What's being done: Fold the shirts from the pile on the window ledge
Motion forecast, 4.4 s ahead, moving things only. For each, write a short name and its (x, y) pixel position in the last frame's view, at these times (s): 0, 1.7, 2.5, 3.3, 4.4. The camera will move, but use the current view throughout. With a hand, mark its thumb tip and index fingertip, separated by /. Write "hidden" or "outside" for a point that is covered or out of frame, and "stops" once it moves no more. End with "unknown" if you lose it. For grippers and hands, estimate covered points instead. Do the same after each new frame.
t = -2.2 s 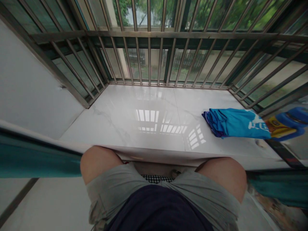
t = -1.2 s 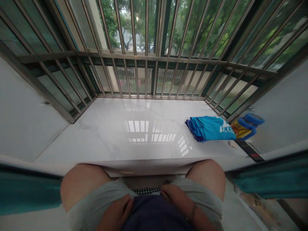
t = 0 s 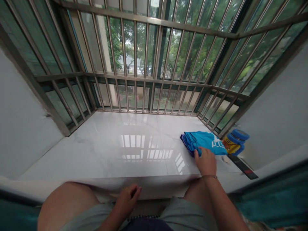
turquoise shirt with white print: (206, 141) (145, 156) (141, 130) (134, 157) (96, 148)
plain blue shirt: hidden (181, 129) (181, 129) (181, 129) (194, 138)
left hand: (140, 187)/(135, 196) (129, 142)/(130, 143) (110, 95)/(111, 97) (142, 151)/(137, 145) (123, 161)/(122, 157)
right hand: (195, 151)/(198, 149) (156, 149)/(159, 153) (185, 103)/(182, 100) (147, 175)/(142, 172) (197, 142)/(194, 144)

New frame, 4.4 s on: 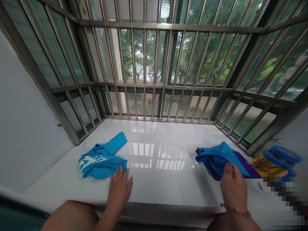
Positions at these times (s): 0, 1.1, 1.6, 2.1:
plain blue shirt: (219, 159) (155, 199) (119, 164) (105, 151)
left hand: (129, 179)/(129, 172) (135, 195)/(134, 193) unknown
right hand: (224, 164)/(218, 164) (181, 199)/(175, 195) unknown

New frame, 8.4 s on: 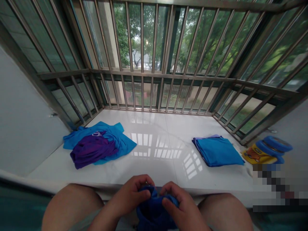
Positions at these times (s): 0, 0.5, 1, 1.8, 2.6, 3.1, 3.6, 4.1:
light-to-royal-blue gradient shirt: (155, 209) (158, 208) (123, 179) (89, 150) stops
teal-blue shirt: (219, 151) (219, 151) (219, 151) (198, 147) (163, 159) (140, 141) (106, 131) (102, 134)
dark navy shirt: hidden hidden hidden (209, 140) (209, 140) (209, 140) (209, 140) (200, 136)
left hand: (152, 194)/(151, 192) (137, 189)/(145, 187) unknown
right hand: (160, 200)/(161, 198) outside (199, 146)/(202, 144) (202, 145)/(198, 151) (173, 164)/(168, 155) (183, 141)/(182, 141) (198, 146)/(201, 144) (197, 143)/(196, 143)

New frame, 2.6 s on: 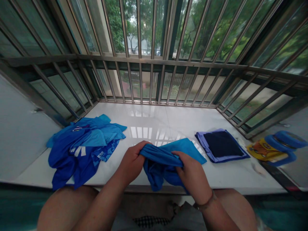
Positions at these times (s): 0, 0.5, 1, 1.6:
teal-blue shirt: (166, 160) (139, 141) (100, 128) (96, 130)
dark navy shirt: (222, 143) (222, 143) (222, 143) (215, 137)
left hand: (146, 154)/(153, 150) (109, 114)/(108, 117) (94, 116)/(83, 105) (144, 147)/(142, 144)
right hand: (177, 164)/(171, 153) (189, 140)/(187, 139) (202, 142)/(205, 140) (202, 139)/(200, 138)

